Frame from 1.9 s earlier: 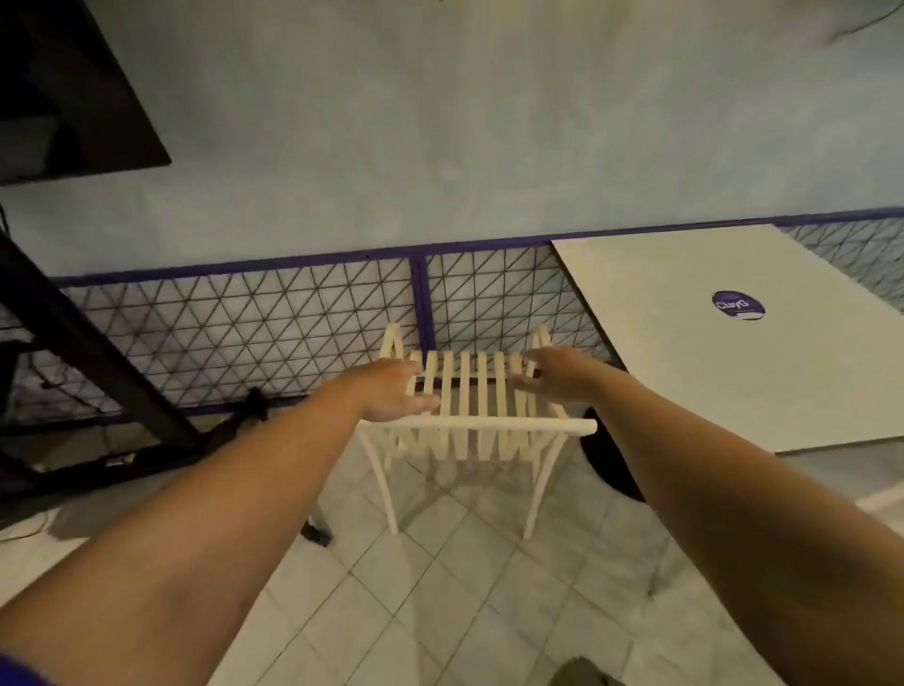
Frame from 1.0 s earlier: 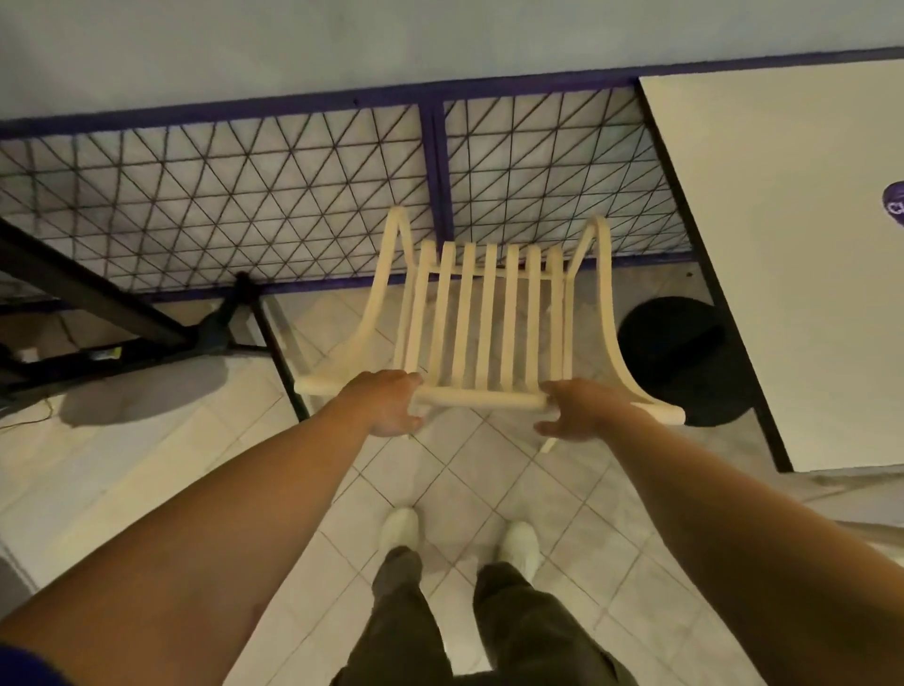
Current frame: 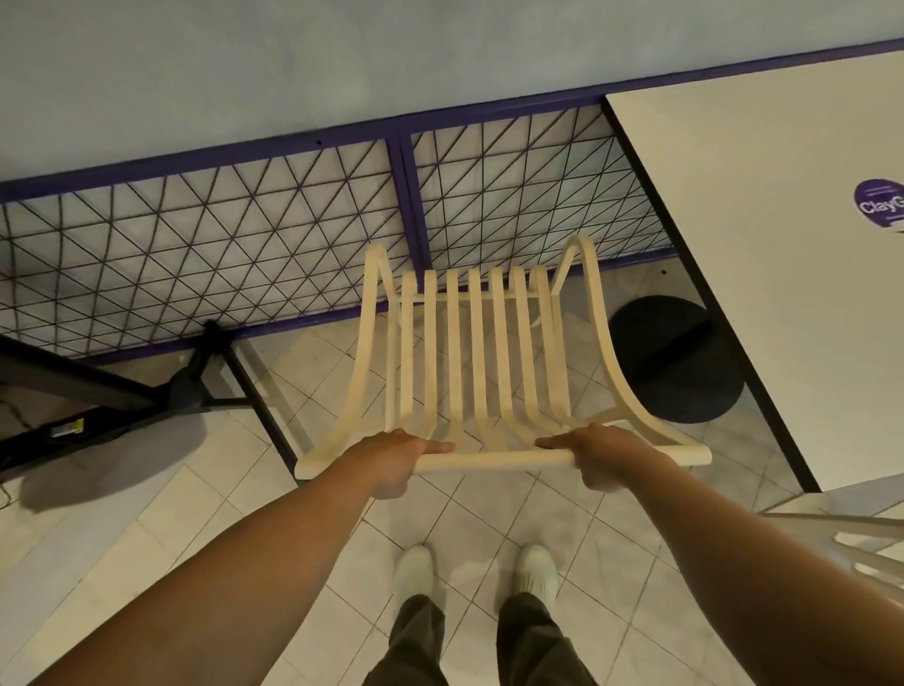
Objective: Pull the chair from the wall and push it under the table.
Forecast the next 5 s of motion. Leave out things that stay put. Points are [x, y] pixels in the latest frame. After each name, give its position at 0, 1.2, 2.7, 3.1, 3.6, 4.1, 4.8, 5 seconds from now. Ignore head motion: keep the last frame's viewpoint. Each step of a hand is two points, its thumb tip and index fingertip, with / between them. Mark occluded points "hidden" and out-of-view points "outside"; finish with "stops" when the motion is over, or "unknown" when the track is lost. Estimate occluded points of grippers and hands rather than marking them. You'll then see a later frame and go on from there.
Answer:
cream slatted armchair: [483, 385] [481, 370] [467, 352] [477, 344] [480, 331] [488, 335] [482, 304] [479, 293]
left hand: [393, 467]/[453, 438] [357, 387]/[417, 389] [352, 386]/[414, 387] [355, 352]/[412, 362] [366, 305]/[414, 334] [354, 303]/[413, 329] [362, 270]/[411, 303] [368, 247]/[412, 284]
right hand: [582, 471]/[534, 436] [507, 484]/[486, 439] [522, 497]/[499, 435] [495, 492]/[491, 429] [463, 469]/[475, 418] [444, 464]/[463, 412] [438, 444]/[458, 389] [423, 425]/[450, 378]

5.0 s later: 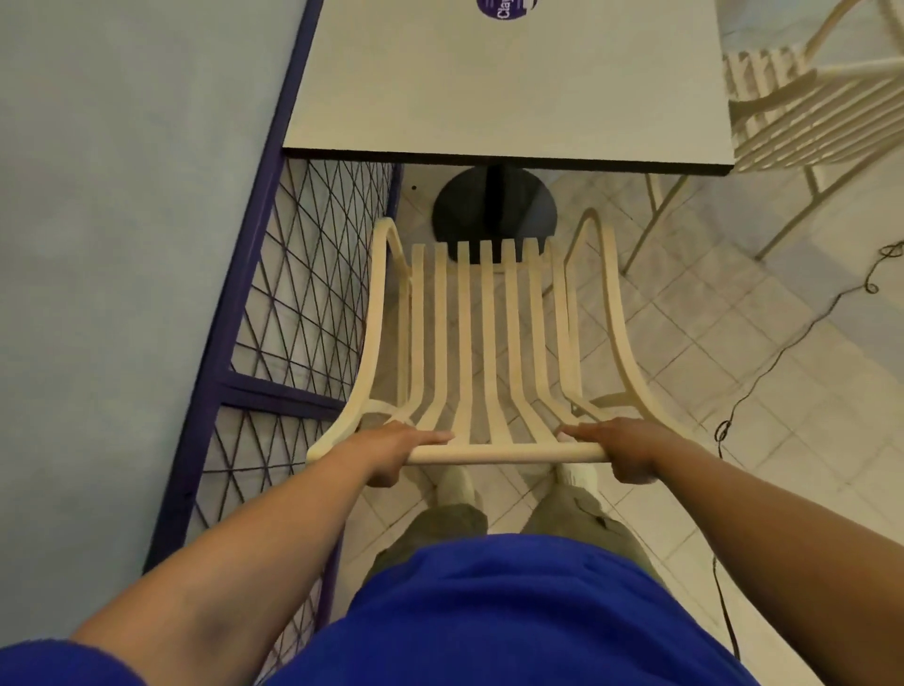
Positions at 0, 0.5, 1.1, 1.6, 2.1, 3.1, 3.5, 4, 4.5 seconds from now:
cream slatted armchair: [489, 361] [480, 362] [469, 369] [462, 357] [466, 319] [463, 324] [461, 336] [464, 333] [463, 328]
left hand: [389, 469]/[454, 430] [361, 455]/[430, 422] [344, 468]/[412, 438] [326, 444]/[399, 416] [339, 384]/[405, 359] [336, 395]/[395, 371] [325, 409]/[391, 385] [340, 408]/[400, 383] [339, 403]/[401, 373]
right hand: [617, 463]/[564, 421] [590, 473]/[553, 430] [571, 482]/[534, 440] [554, 462]/[521, 424] [560, 402]/[518, 374] [539, 411]/[512, 396] [534, 431]/[507, 405] [547, 425]/[515, 401] [546, 416]/[517, 400]

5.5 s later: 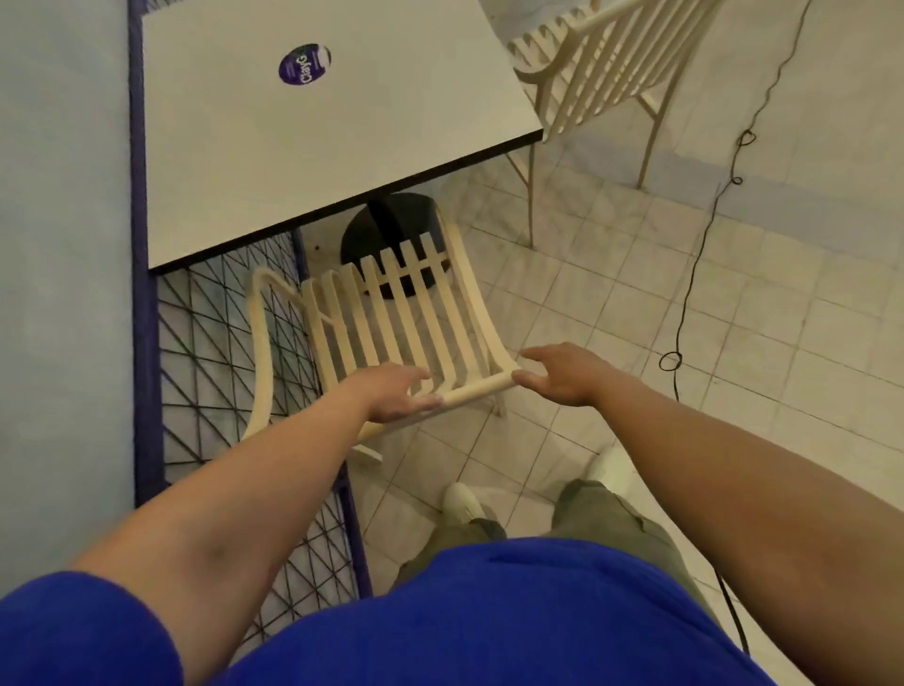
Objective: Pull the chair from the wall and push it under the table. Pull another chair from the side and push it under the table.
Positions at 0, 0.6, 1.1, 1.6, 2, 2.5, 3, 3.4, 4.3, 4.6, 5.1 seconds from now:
cream slatted armchair: [600, 71] [600, 71] [600, 71] [600, 71] [600, 71] [604, 36] [597, 56] [597, 58] [581, 44] stops
left hand: [442, 401]/[429, 374] [689, 343]/[654, 316] [706, 222]/[671, 209] [694, 68]/[663, 66] outside [657, 13]/[630, 6] [611, 44]/[625, 26] [612, 47]/[619, 32] [649, 12]/outside outside outside
right hand: [513, 372]/[522, 351] [747, 347]/[744, 334] [761, 222]/[756, 216] [730, 66]/[724, 66] outside outside outside outside outside outside outside

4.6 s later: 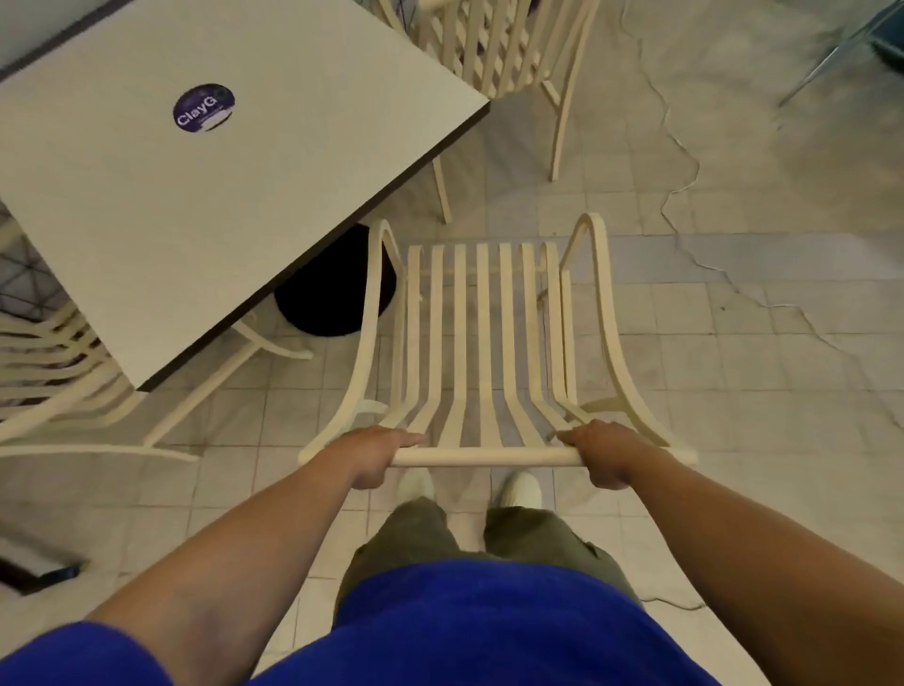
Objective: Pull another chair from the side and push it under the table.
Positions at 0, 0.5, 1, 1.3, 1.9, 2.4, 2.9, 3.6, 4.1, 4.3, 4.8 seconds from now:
cream slatted armchair: [484, 362] [477, 365] [478, 364] [477, 366] [469, 359] [464, 365] [453, 370] [457, 366] [455, 370] [456, 370] [450, 363]
left hand: [373, 462]/[430, 433] [408, 499]/[436, 450] [409, 492]/[442, 441] [400, 490]/[452, 443] [426, 493]/[467, 437] [465, 509]/[492, 444] [503, 499]/[494, 447] [471, 513]/[490, 449] [487, 513]/[501, 445] [507, 505]/[501, 449] [473, 501]/[484, 436]
right hand: [592, 467]/[558, 436] [600, 459]/[569, 429] [615, 455]/[580, 424] [611, 456]/[574, 426] [617, 418]/[586, 406] [629, 385]/[596, 382] [624, 381]/[592, 375] [633, 370]/[581, 366] [633, 361]/[580, 360] [623, 372]/[583, 365] [612, 356]/[578, 360]

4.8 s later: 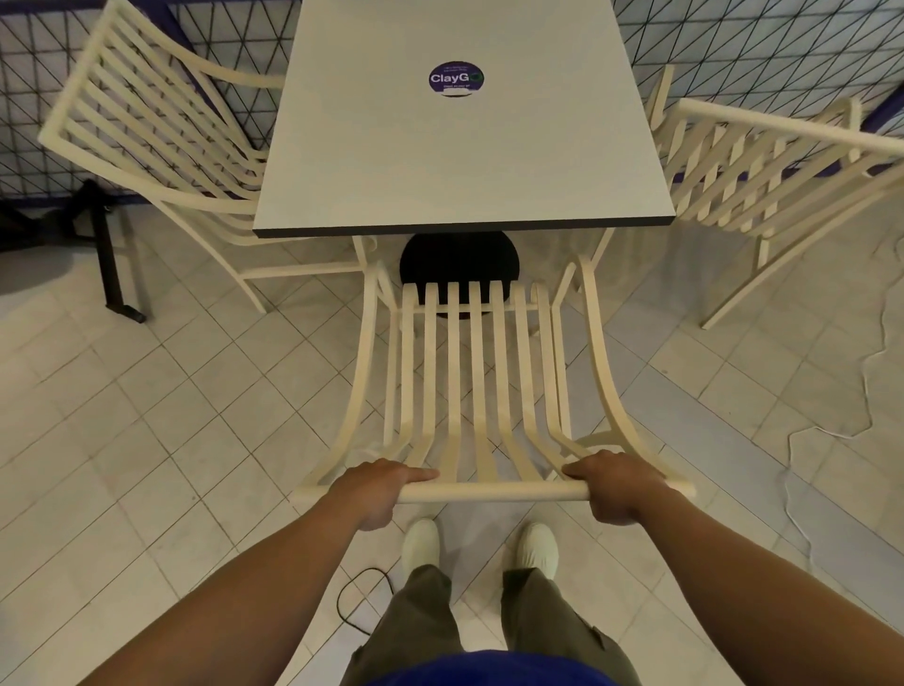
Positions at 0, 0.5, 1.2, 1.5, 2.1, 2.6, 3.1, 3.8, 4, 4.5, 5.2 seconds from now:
cream slatted armchair: [477, 396] [474, 371] [472, 364] [464, 361] [466, 356] [468, 347] [464, 355] [463, 366] [464, 367] [463, 366] [466, 330]
left hand: [382, 504]/[435, 465] [374, 445]/[429, 421] [367, 437]/[426, 413] [358, 432]/[417, 407] [360, 418]/[418, 398] [367, 406]/[425, 386] [360, 423]/[419, 401] [358, 443]/[415, 411] [357, 445]/[415, 413] [356, 441]/[416, 414] [434, 473]/[455, 409]
right hand: [595, 501]/[564, 479] [580, 451]/[549, 434] [575, 444]/[543, 425] [562, 435]/[533, 417] [562, 426]/[532, 414] [567, 413]/[536, 396] [564, 427]/[532, 407] [563, 437]/[531, 415] [562, 439]/[531, 417] [561, 441]/[531, 420] [550, 465]/[559, 415]

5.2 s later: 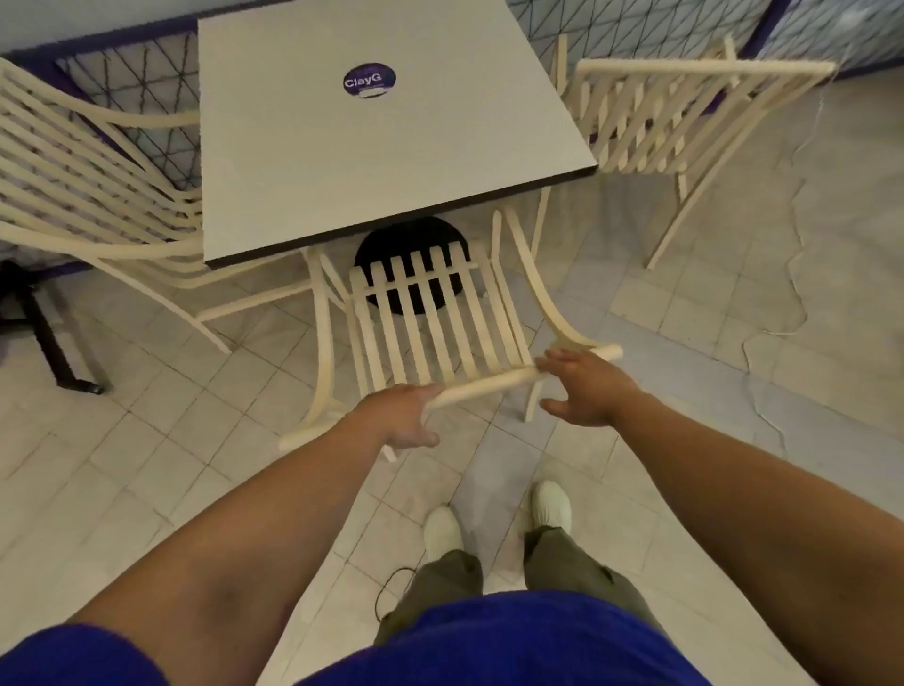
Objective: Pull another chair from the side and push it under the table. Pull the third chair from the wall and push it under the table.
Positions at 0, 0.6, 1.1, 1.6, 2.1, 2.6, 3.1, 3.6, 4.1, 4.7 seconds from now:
cream slatted armchair: [653, 124] [653, 124] [653, 124] [653, 124] [653, 124] [653, 124] [642, 104] [637, 119] [637, 122] [649, 129]
left hand: [438, 438]/[442, 377] [598, 446]/[597, 408] [731, 448]/[713, 410] [777, 279]/[752, 254] [767, 134]/[740, 117] [742, 64]/[715, 47] [654, 85]/[652, 69] [622, 97]/[649, 89] [633, 99]/[653, 92] [689, 123]/[698, 103]
right hand: [539, 401]/[536, 357] [676, 474]/[684, 441] [806, 466]/[805, 438] [841, 289]/[841, 273] [824, 134]/[819, 117] [791, 56]/[779, 40] [743, 85]/[725, 68] [738, 97]/[704, 90] [740, 100]/[707, 92] [787, 87]/[748, 85]

